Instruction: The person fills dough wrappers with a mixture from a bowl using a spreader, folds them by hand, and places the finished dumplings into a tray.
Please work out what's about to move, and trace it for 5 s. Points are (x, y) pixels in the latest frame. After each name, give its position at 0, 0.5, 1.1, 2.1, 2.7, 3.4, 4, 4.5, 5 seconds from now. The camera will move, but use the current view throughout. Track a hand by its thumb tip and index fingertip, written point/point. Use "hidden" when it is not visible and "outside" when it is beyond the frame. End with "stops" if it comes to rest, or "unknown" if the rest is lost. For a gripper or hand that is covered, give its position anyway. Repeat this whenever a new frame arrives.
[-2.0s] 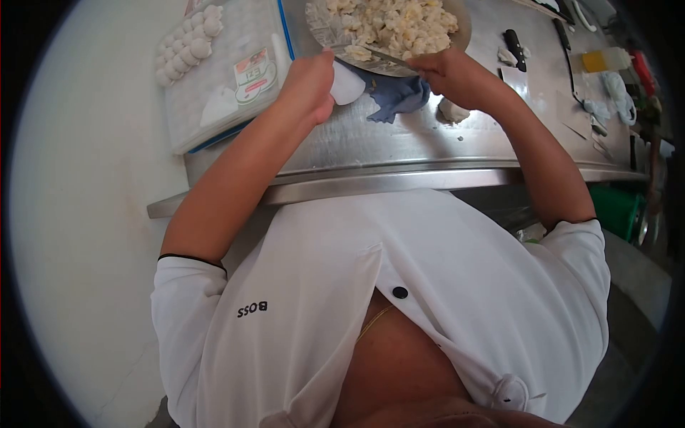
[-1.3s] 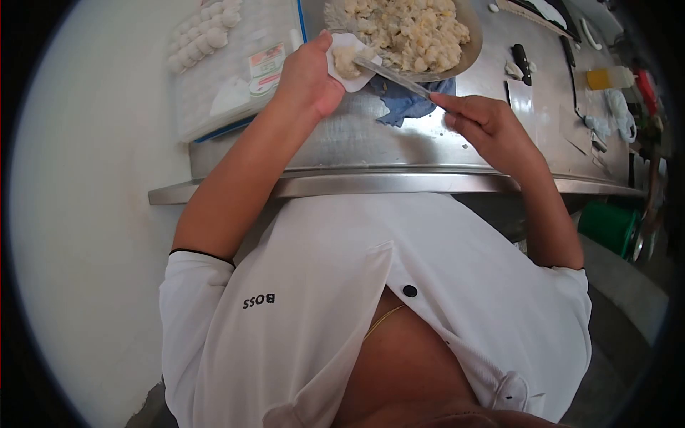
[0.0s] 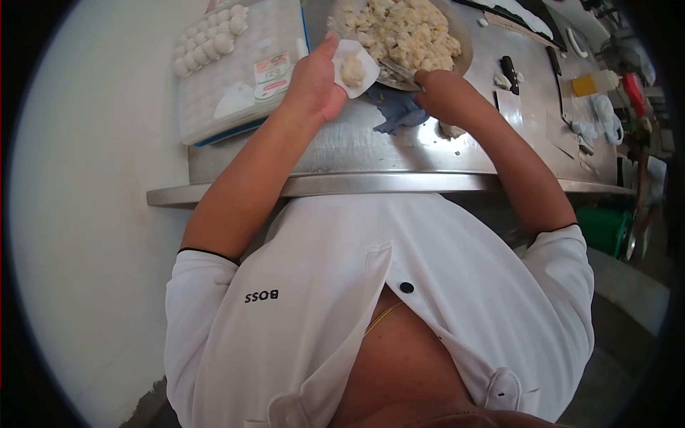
metal spreader knife: (408, 76) (412, 82) (419, 89) (419, 89) hidden hidden hidden hidden hidden
white dough dumpling wrapper: (354, 68) (354, 70) (357, 73) (356, 70) (350, 52) (361, 51) (366, 58) (365, 61) (366, 65)
left hand: (330, 34)/(350, 38) (345, 42)/(362, 50) (343, 36)/(358, 43) (341, 32)/(354, 36) (316, 15)/(350, 20) (344, 26)/(364, 30) (370, 44)/(380, 47) (378, 57)/(375, 51) (373, 58)/(373, 55)
right hand: (423, 92)/(424, 85) (335, 305)/(289, 279) (297, 335)/(274, 329) (282, 327)/(273, 328) (379, 75)/(388, 62) (382, 59)/(383, 52) (387, 58)/(384, 56) (387, 59)/(384, 57) (388, 65)/(384, 61)

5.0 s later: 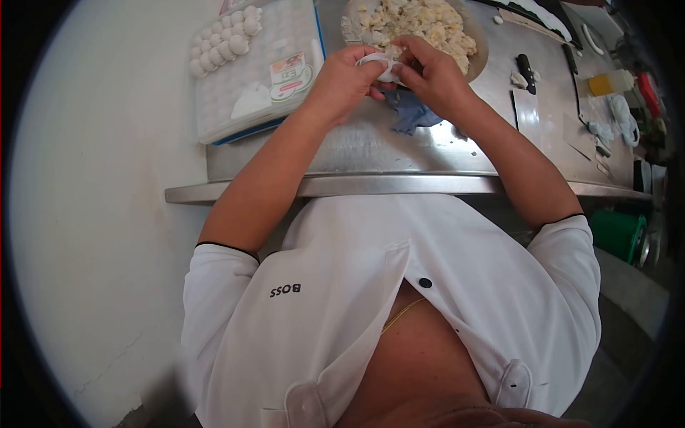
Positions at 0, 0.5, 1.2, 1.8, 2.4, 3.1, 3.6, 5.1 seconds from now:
white dough dumpling wrapper: (380, 66) (384, 69) (384, 65) (389, 71) (391, 67) (382, 66) (379, 56) (247, 30)
left hand: (387, 59)/(387, 56) (388, 63)/(390, 60) (383, 55)/(386, 53) (388, 64)/(387, 60) (390, 63)/(389, 61) (373, 52)/(392, 58) (381, 51)/(383, 44) (239, 30)/(245, 38)
right hand: (402, 66)/(398, 62) (400, 67)/(397, 64) (401, 65)/(400, 61) (399, 68)/(400, 66) (400, 65)/(398, 62) (403, 57)/(391, 60) (400, 47)/(399, 58) (254, 32)/(263, 31)

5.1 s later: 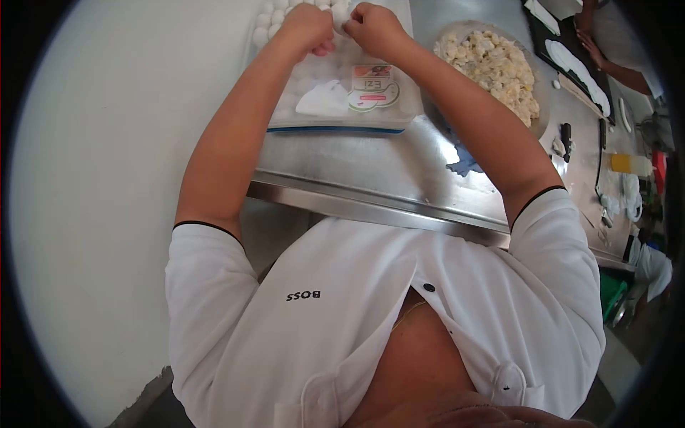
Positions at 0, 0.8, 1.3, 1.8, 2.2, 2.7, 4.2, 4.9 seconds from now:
white dough dumpling wrapper: (322, 100) (322, 100) (340, 100) (490, 109) (507, 87) (498, 110) (484, 113) (470, 113)
left hand: (333, 14)/(331, 25) (319, 95)/(310, 88) (338, 90)/(332, 88) (478, 91)/(476, 87) (503, 105)/(503, 90) (492, 112)/(487, 98) (476, 91)/(482, 110) (482, 122)/(468, 118)
right hand: (348, 24)/(355, 25) (405, 75)/(408, 75) (444, 171)/(444, 165) (504, 120)/(491, 107) (517, 101)/(503, 102) (509, 107)/(495, 103) (490, 130)/(487, 119) (521, 119)/(510, 105)

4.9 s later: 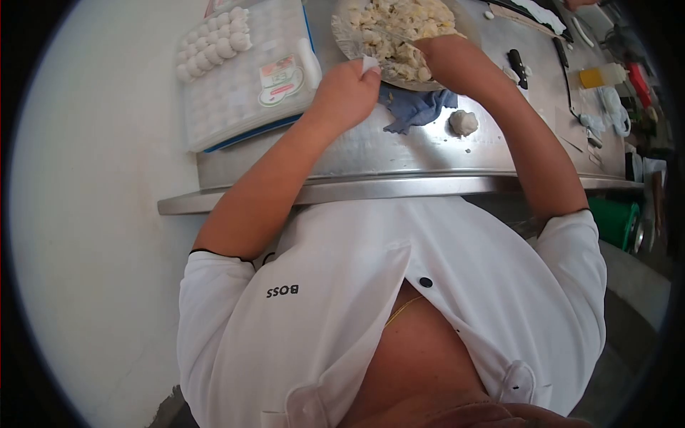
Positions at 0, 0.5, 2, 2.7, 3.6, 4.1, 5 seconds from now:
metal spreader knife: hidden (422, 62) (419, 87) (407, 85) hidden hidden hidden
white dough dumpling wrapper: (369, 66) (360, 99) (369, 90) (362, 66) (364, 59) (372, 55) (376, 67)
left hand: (381, 70)/(372, 73) (365, 64)/(364, 75) (357, 59)/(366, 63) (339, 38)/(365, 42) (339, 30)/(367, 31) (359, 38)/(375, 43) (388, 63)/(389, 62)
right hand: (433, 52)/(420, 44) (447, 69)/(434, 63) (455, 106)/(442, 95) (453, 115)/(440, 100) (384, 79)/(389, 69) (393, 65)/(393, 68) (395, 71)/(395, 66)

